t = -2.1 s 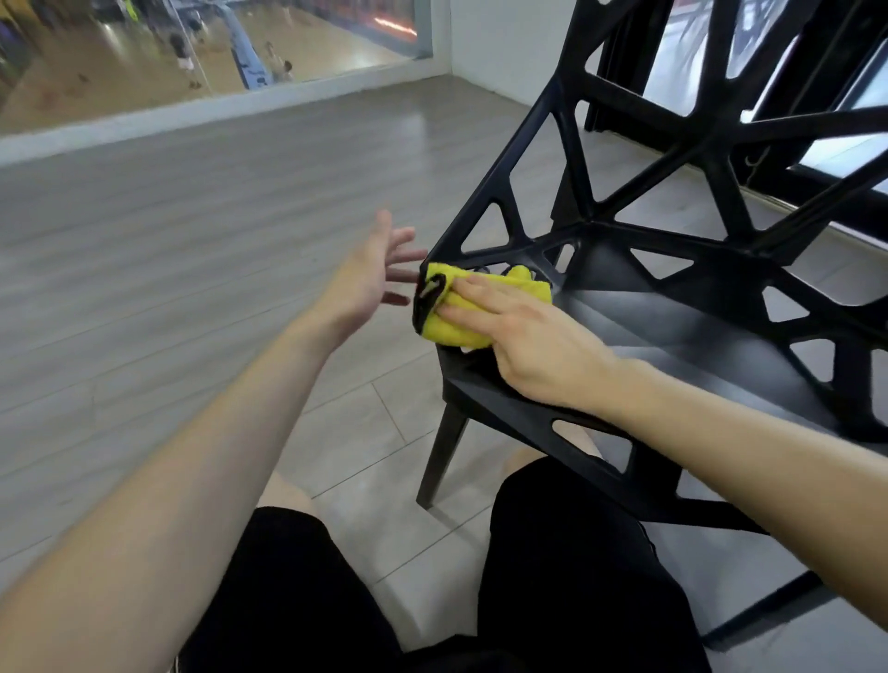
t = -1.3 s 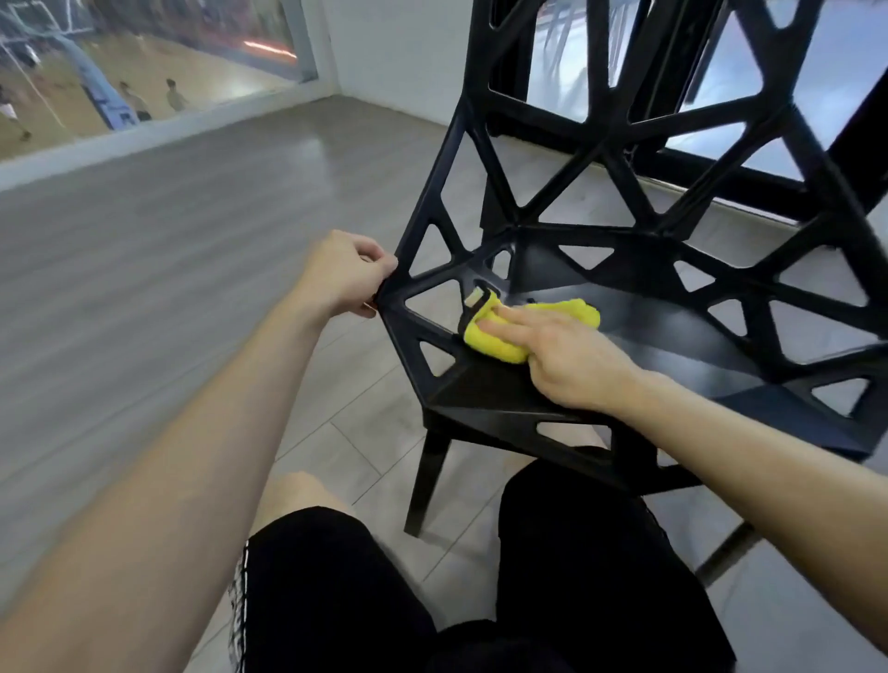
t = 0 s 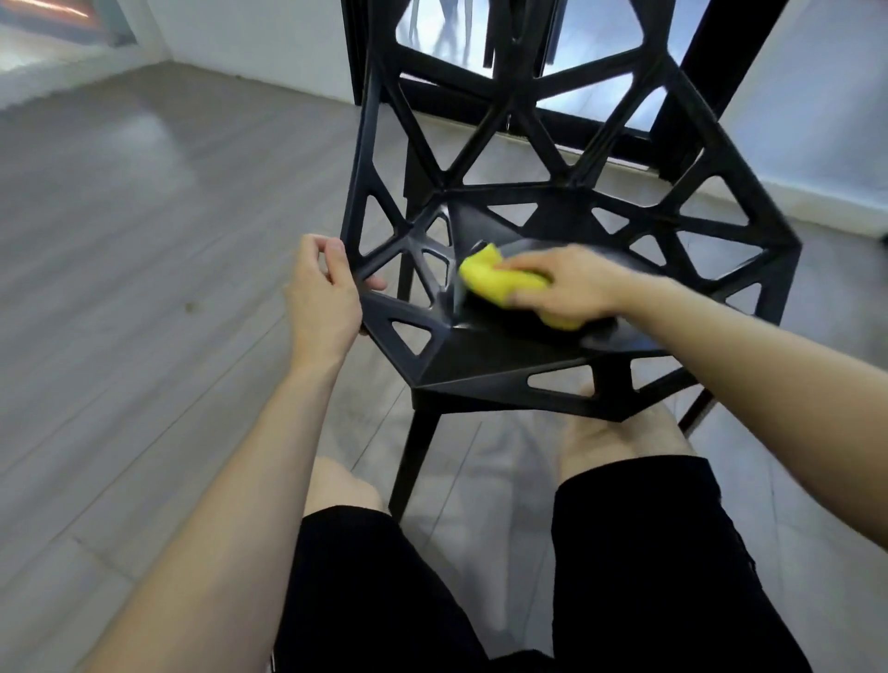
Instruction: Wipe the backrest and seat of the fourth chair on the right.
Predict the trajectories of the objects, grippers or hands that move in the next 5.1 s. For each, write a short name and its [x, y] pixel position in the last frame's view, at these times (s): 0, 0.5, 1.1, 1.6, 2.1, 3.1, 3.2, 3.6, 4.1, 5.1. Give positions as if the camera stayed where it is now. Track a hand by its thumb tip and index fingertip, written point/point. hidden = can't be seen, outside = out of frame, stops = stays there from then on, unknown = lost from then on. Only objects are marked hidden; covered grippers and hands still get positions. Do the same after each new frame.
yellow cleaning cloth: [513, 284] [504, 276] [476, 321] [494, 325] [568, 252] [550, 252] [594, 233] [492, 320] [497, 356] [711, 318]
black geometric lattice chair: [548, 236] [546, 227] [549, 229] [550, 232] [537, 231] [523, 223] [527, 226] [525, 225] [525, 237] [514, 224]
left hand: [332, 238]/[345, 256] [337, 286]/[380, 302] [337, 275]/[377, 301] [337, 281]/[380, 316] [331, 286]/[363, 318] [328, 292]/[345, 317] [325, 290]/[345, 313] [329, 288]/[352, 310] [335, 291]/[361, 301] [596, 258]/[579, 284]
right hand: [504, 302]/[498, 265] [504, 274]/[498, 241] [455, 343]/[454, 303] [460, 346]/[463, 317] [535, 255]/[538, 233] [535, 252]/[522, 232] [586, 234]/[579, 215] [455, 360]/[454, 307] [452, 383]/[466, 329] [705, 298]/[729, 263]

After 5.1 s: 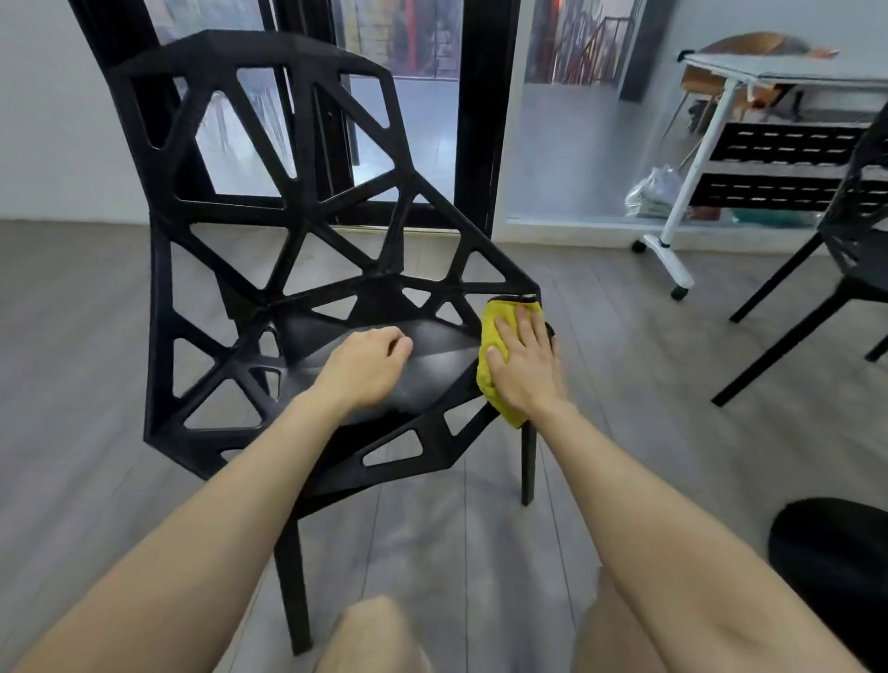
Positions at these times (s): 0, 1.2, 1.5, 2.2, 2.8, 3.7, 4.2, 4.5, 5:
yellow cleaning cloth: [506, 357] [487, 264] [463, 236] [361, 286] [352, 258] [405, 159] [396, 291] [435, 270] [451, 256]
left hand: [401, 340]/[399, 362] [422, 300]/[426, 316] [417, 292]/[422, 298] [322, 288]/[329, 285] [326, 293]/[329, 284] [331, 295]/[330, 280] [335, 297]/[332, 283] [406, 259]/[403, 238] [448, 241]/[433, 249]
right hand: [495, 344]/[505, 312] [475, 286]/[504, 234] [478, 267]/[471, 214] [370, 293]/[359, 276] [364, 258]/[352, 244] [422, 195]/[409, 163] [406, 285]/[392, 268] [442, 254]/[431, 245] [445, 261]/[456, 256]

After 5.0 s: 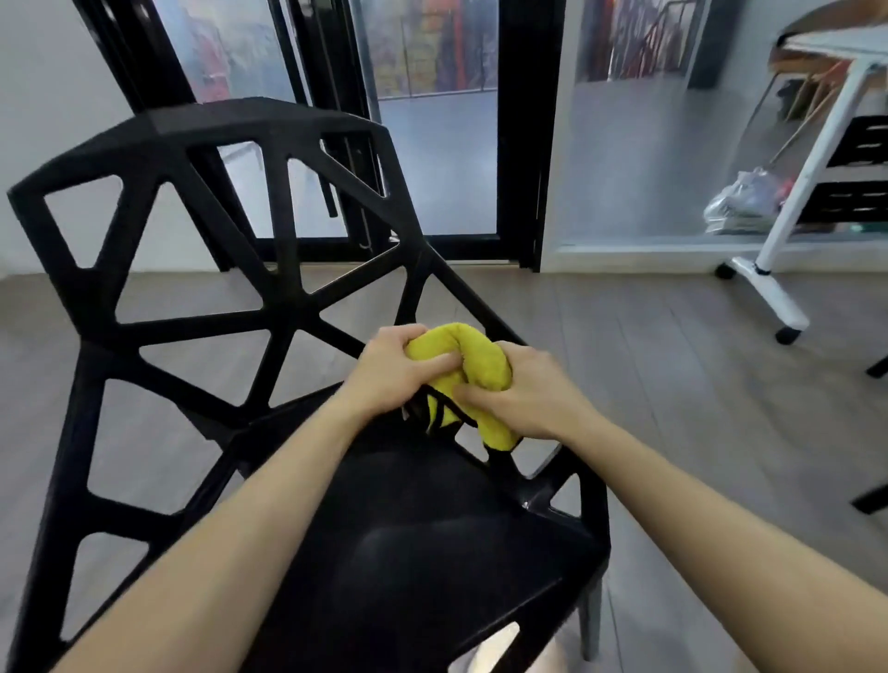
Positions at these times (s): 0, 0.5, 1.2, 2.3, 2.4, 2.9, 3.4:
yellow cleaning cloth: [465, 377] [434, 330] [281, 333] hidden hidden hidden hidden
black geometric lattice chair: [340, 437] [340, 437] [304, 391] outside hidden hidden hidden
left hand: [461, 355]/[442, 365] [333, 350]/[351, 343] [51, 259]/[121, 260] unknown
right hand: [455, 391]/[473, 376] [453, 353]/[469, 319] [292, 341]/[297, 313] unknown

